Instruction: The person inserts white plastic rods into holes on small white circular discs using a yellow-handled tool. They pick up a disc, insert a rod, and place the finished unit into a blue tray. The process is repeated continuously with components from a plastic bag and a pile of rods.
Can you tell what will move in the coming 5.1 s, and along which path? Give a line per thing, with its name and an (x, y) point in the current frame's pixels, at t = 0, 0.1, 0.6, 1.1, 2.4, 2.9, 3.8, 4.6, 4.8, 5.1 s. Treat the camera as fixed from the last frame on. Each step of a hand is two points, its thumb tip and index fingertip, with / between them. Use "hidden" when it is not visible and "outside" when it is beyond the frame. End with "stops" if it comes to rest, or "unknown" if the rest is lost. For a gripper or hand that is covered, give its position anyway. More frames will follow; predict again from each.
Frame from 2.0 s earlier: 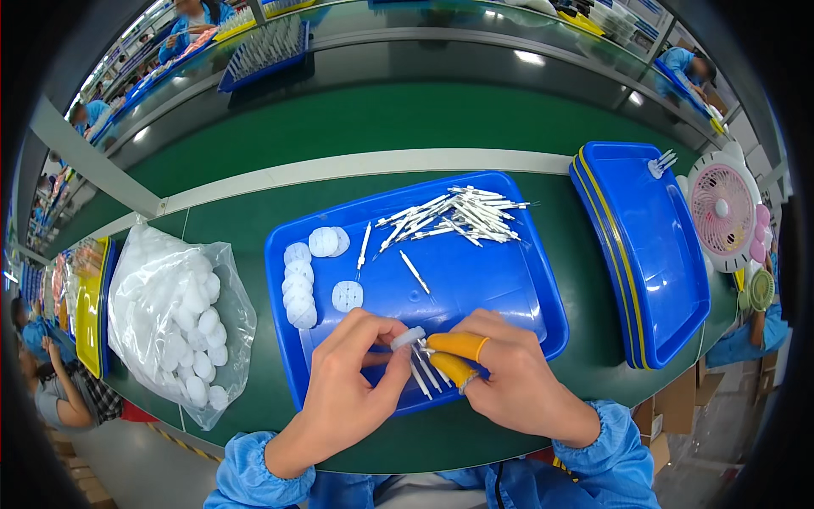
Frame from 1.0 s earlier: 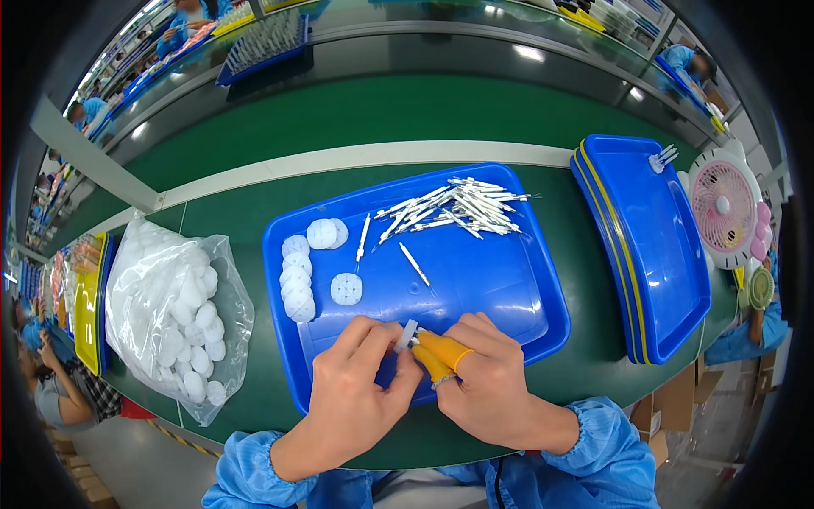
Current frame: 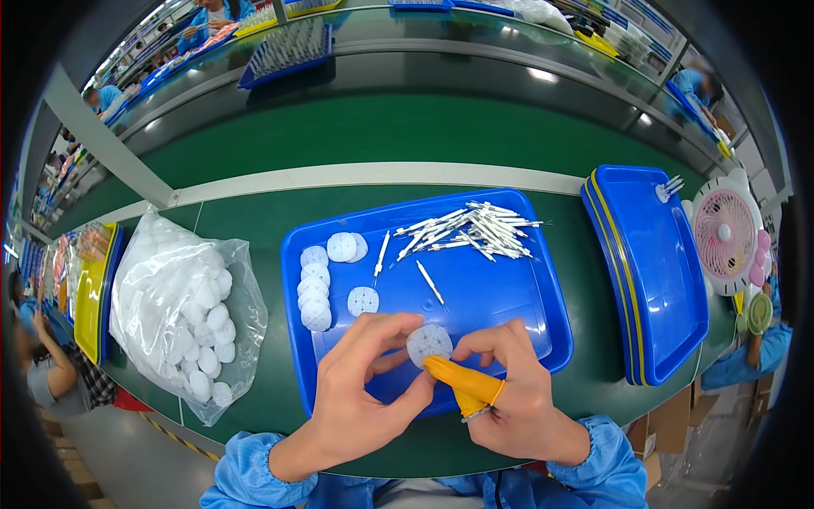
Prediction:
white perforated plastic disc: (429, 346) (427, 346) (431, 348) (436, 356) (439, 359) (438, 357) (523, 347) (674, 194) (668, 199) (668, 199)
left hand: (428, 374)/(420, 319) (429, 373)/(419, 318) (422, 377)/(418, 319) (428, 385)/(427, 329) (434, 385)/(435, 326) (435, 384)/(432, 322) (431, 384)/(422, 322) outside outside (467, 405)/(467, 394)
right hand: (477, 400)/(442, 368) (482, 398)/(451, 363) (480, 401)/(456, 371) (487, 388)/(462, 355) (481, 387)/(458, 361) (478, 402)/(453, 376) (541, 354)/(543, 326) (654, 204)/(651, 193) (522, 299)/(515, 280) (455, 297)/(434, 284)

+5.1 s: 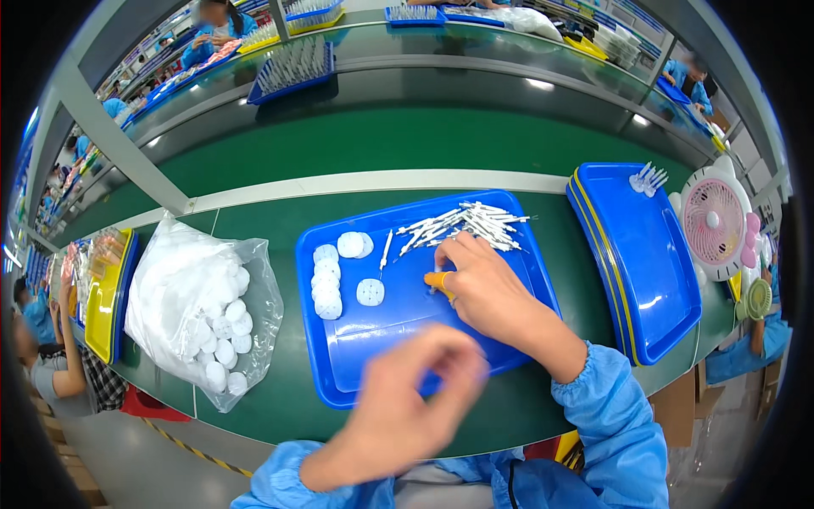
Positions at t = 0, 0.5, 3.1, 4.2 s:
white perforated plastic disc: (370, 293) (369, 296) (404, 319) (418, 335)
thin white rod: (434, 285) (394, 270) (425, 340) hidden
thin white rod: (385, 249) (396, 262) (437, 328) (431, 336)
left hand: (463, 374)/(464, 366) (369, 303)/(358, 284) (401, 326)/(402, 308) (419, 347)/(415, 332)
right hand: (453, 289)/(433, 277) (416, 281)/(402, 272) (466, 364)/(445, 331) (455, 373)/(444, 347)

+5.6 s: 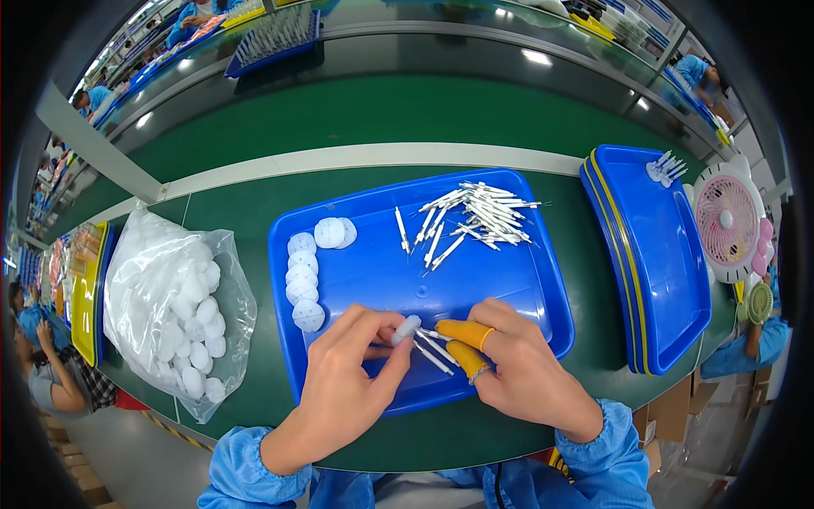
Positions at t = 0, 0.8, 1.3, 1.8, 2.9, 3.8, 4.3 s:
white perforated plastic disc: (406, 330) (410, 341) (386, 315) (401, 329) (410, 325) (413, 336) (411, 335)
thin white rod: (434, 360) (411, 359) (397, 358) (411, 372) hidden hidden hidden
thin white rod: (438, 349) (419, 348) (407, 347) (423, 366) hidden hidden hidden
thin white rod: (435, 335) (420, 345) (412, 347) (432, 365) hidden hidden hidden
thin white rod: (448, 251) (448, 251) (437, 283) (421, 348) (424, 334) hidden hidden
left hand: (407, 344)/(404, 326) (410, 356)/(406, 339) (383, 325)/(381, 315) (394, 340)/(394, 328) (411, 348)/(398, 317) (421, 364)/(409, 306) (418, 361)/(403, 303)
right hand: (476, 370)/(449, 336) (446, 370)/(427, 345) (465, 290)/(458, 277) (462, 364)/(428, 338) (449, 361)/(428, 332) (467, 384)/(433, 345) (471, 386)/(441, 349)

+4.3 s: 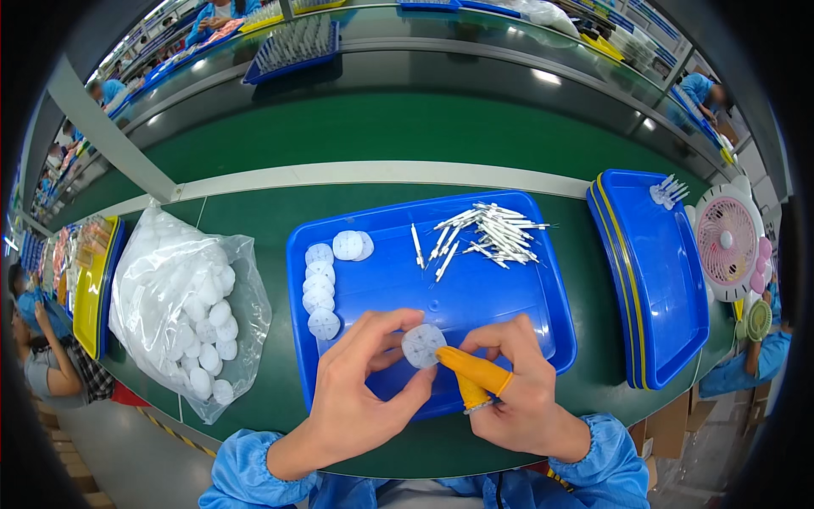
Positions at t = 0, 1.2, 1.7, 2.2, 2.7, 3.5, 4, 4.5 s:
white perforated plastic disc: (424, 346) (430, 353) (435, 356) (437, 359) (432, 354) (433, 355) (434, 355) (457, 369)
left hand: (429, 371)/(418, 315) (428, 379)/(424, 322) (433, 382)/(432, 324) (438, 385)/(436, 324) (437, 381)/(431, 320) (436, 380)/(431, 321) (437, 382)/(432, 319) (441, 388)/(437, 316)
right hand: (478, 396)/(452, 360) (481, 388)/(458, 355) (478, 391)/(454, 359) (480, 383)/(452, 354) (482, 395)/(457, 367) (481, 399)/(451, 363) (476, 402)/(461, 383) (479, 386)/(477, 361)

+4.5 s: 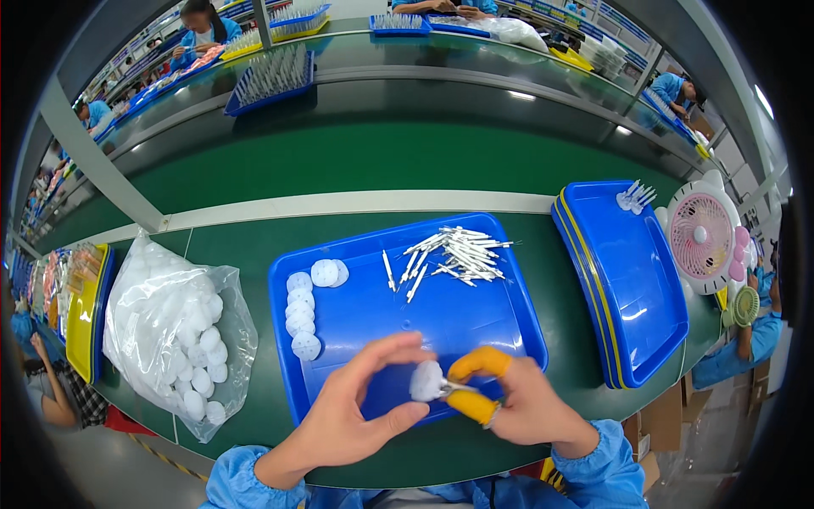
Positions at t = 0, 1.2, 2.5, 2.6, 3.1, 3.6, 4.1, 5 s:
white perforated plastic disc: (426, 380) (632, 208) stops
white perforated plastic disc: (324, 272) (328, 281) (388, 335) (396, 340) (395, 349) (402, 356) (405, 357) (388, 344)
thin white rod: hidden hidden (459, 312) (459, 317) (463, 335) (420, 371) (419, 363) (413, 369)
thin white rod: hidden hidden (473, 309) (474, 316) (470, 322) (464, 330) (464, 330) (450, 344)
left hand: (416, 400)/(408, 334) (326, 291)/(323, 266) (380, 354)/(383, 339) (392, 351)/(395, 336) (394, 355)/(390, 342) (397, 367)/(399, 352) (403, 370)/(399, 357) (388, 359)/(388, 341)
right hand: (453, 397)/(450, 373) (636, 222)/(632, 216) (490, 322)/(480, 305) (493, 331)/(480, 313) (502, 347)/(486, 324) (449, 394)/(429, 364) (448, 397)/(429, 364) (479, 361)/(459, 338)

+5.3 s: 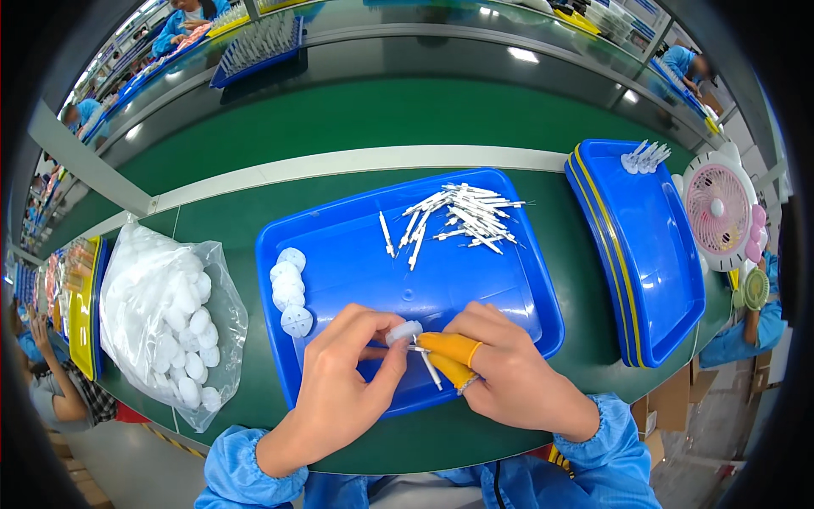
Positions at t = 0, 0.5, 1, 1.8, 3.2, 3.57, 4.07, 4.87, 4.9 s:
white perforated plastic disc: (403, 332) (406, 334) (406, 337) (400, 329) (391, 321) (401, 328) (400, 327) (406, 323) (406, 323)
thin white rod: (430, 368) hidden hidden (416, 369) (402, 361) (413, 370) (426, 356) hidden hidden
thin white rod: (418, 349) (421, 336) (417, 339) (427, 367) (412, 356) (422, 363) (428, 351) hidden hidden
thin white rod: hidden hidden hidden (418, 344) (422, 349) (432, 360) hidden hidden hidden
thin white rod: hidden hidden hidden (488, 247) (459, 275) (417, 337) (418, 330) hidden hidden
left hand: (402, 345)/(403, 325) (402, 348)/(398, 337) (405, 351)/(401, 336) (395, 341)/(396, 328) (388, 333)/(388, 318) (393, 339)/(393, 327) (400, 342)/(391, 327) (408, 345)/(394, 312) (409, 345)/(395, 308)
right hand: (463, 373)/(432, 348) (453, 375)/(430, 340) (445, 365)/(425, 342) (460, 370)/(429, 339) (485, 293)/(470, 274) (453, 360)/(420, 330) (456, 365)/(441, 341) (450, 363)/(428, 333) (452, 363)/(427, 332)

